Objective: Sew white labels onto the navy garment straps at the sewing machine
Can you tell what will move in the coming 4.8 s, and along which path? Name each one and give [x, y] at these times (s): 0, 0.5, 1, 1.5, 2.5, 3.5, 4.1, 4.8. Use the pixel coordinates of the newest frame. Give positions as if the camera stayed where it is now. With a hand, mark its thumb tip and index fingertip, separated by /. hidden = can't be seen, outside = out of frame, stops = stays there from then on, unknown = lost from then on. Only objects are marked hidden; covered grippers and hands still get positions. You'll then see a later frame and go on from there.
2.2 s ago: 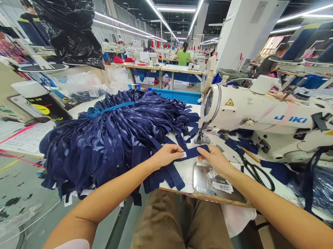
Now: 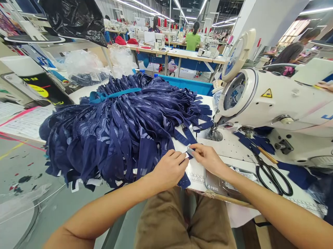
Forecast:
navy garment strap with white label: [190, 154] [192, 152] [192, 151] [193, 151] [200, 145] [202, 138] stops
wooden-handled awl: [266, 154] [266, 154] [266, 154] [266, 154] [268, 146] [204, 147] [203, 146] [203, 145]
small gray metal blade: [190, 150] [190, 152] [189, 153] [191, 155] [228, 149] stops
left hand: [185, 167]/[187, 164] [185, 166]/[189, 162] [186, 167]/[189, 162] [186, 167]/[189, 161] [192, 150]/[192, 153] [198, 136]/[193, 138] stops
right hand: [192, 152]/[188, 149] [193, 154]/[187, 150] [194, 155]/[187, 153] [198, 158]/[189, 156] [265, 146]/[261, 145] [211, 151]/[198, 138] stops

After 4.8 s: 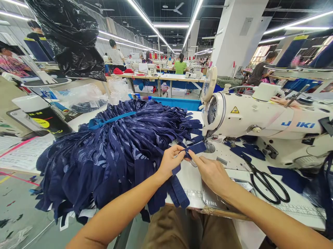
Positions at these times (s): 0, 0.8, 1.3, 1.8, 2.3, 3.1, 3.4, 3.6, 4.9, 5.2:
navy garment strap with white label: [193, 150] [193, 149] [192, 149] [193, 149] [193, 152] [191, 151] [192, 151] [192, 151] [196, 163] [182, 143]
wooden-handled awl: [197, 159] [197, 158] [197, 158] [196, 157] [196, 159] [196, 158] [195, 158] [196, 158] [209, 152] [229, 158]
left hand: [190, 151]/[186, 153] [190, 150]/[186, 152] [189, 151]/[186, 152] [188, 150]/[185, 151] [191, 153]/[188, 155] [189, 152]/[186, 153] [190, 153]/[187, 154] [190, 152]/[187, 153] [196, 164]/[194, 166] [178, 147]/[178, 150]
right hand: [205, 164]/[190, 152] [206, 164]/[190, 152] [204, 163]/[190, 151] [201, 161]/[189, 151] [200, 164]/[190, 152] [200, 162]/[189, 150] [199, 162]/[188, 150] [201, 163]/[190, 150] [202, 154]/[205, 166] [202, 207]/[215, 240]

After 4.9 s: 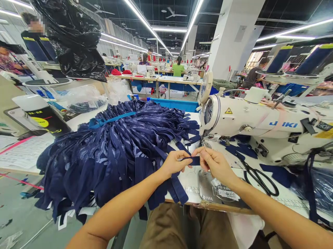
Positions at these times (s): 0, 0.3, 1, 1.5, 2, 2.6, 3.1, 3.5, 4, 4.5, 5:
navy garment strap with white label: [194, 160] [180, 142] [186, 144] [188, 144] [196, 159] [201, 161] [203, 160] [204, 152] stops
wooden-handled awl: [206, 149] [223, 156] [259, 168] stops
left hand: [194, 162]/[192, 163] [177, 145]/[177, 149] [179, 146]/[179, 149] [179, 146]/[180, 150] [191, 164]/[193, 150] [191, 158]/[192, 162] [185, 160]/[188, 161] [195, 146]/[195, 149] [189, 150]/[192, 151] [199, 154]/[198, 154] [201, 155]/[198, 156]
right hand: [200, 151]/[202, 162] [200, 197]/[211, 226] [222, 167]/[215, 161] [196, 162]/[191, 161] [202, 159]/[198, 154] [207, 159]/[202, 156] [211, 159]/[205, 156] [214, 153]/[208, 152] [211, 155]/[207, 151] [207, 158]/[204, 156] [207, 156]/[202, 156]

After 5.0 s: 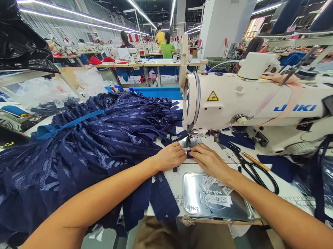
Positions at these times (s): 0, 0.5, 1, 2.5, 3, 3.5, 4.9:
navy garment strap with white label: [188, 154] [187, 153] [187, 152] [189, 146] [188, 144] [188, 142] [187, 141]
left hand: [186, 156]/[183, 157] [184, 159]/[183, 158] [182, 155]/[186, 154] [186, 156]/[190, 149] [181, 153]/[188, 146] [179, 151]/[187, 144] [180, 145]/[186, 137]
right hand: [193, 156]/[188, 156] [193, 156]/[188, 158] [194, 155]/[188, 156] [195, 152]/[192, 151] [195, 150]/[191, 148] [196, 149]/[189, 145] [194, 146]/[190, 140]

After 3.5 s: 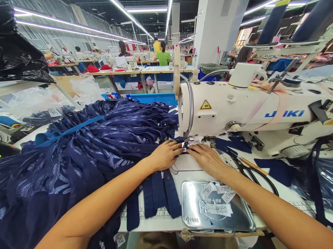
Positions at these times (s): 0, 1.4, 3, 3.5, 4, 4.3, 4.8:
navy garment strap with white label: [186, 149] [185, 147] [169, 143] [169, 141] [169, 141] [170, 141] [171, 143]
large black scissors: [252, 174] [252, 174] [250, 175] [197, 163] [190, 162] stops
left hand: [177, 158]/[185, 151] [178, 152]/[183, 143] [164, 151]/[163, 144] [165, 149]/[164, 141] [166, 149]/[165, 140] [166, 150]/[166, 141] [167, 151]/[166, 143]
right hand: [194, 155]/[187, 152] [192, 153]/[188, 146] [249, 177]/[249, 177] [201, 165]/[205, 161] [193, 162]/[198, 159] stops

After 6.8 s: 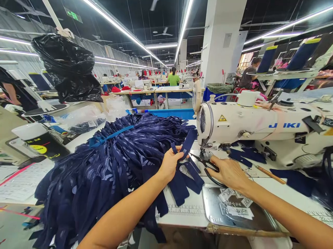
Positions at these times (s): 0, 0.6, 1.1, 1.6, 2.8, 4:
navy garment strap with white label: [186, 146] [190, 146] [188, 152] [187, 155] [189, 154] [189, 152]
large black scissors: [207, 165] [244, 172] [246, 177] stops
left hand: [186, 153]/[185, 150] [190, 154]/[188, 154] [188, 161]/[188, 163] [185, 163]/[188, 165] [187, 162]/[188, 165] [185, 158]/[186, 160]
right hand: [210, 167]/[213, 168] [246, 173]/[248, 176] [190, 160]/[188, 159] [189, 158]/[192, 165] [193, 156]/[194, 163] [185, 192]/[186, 202]

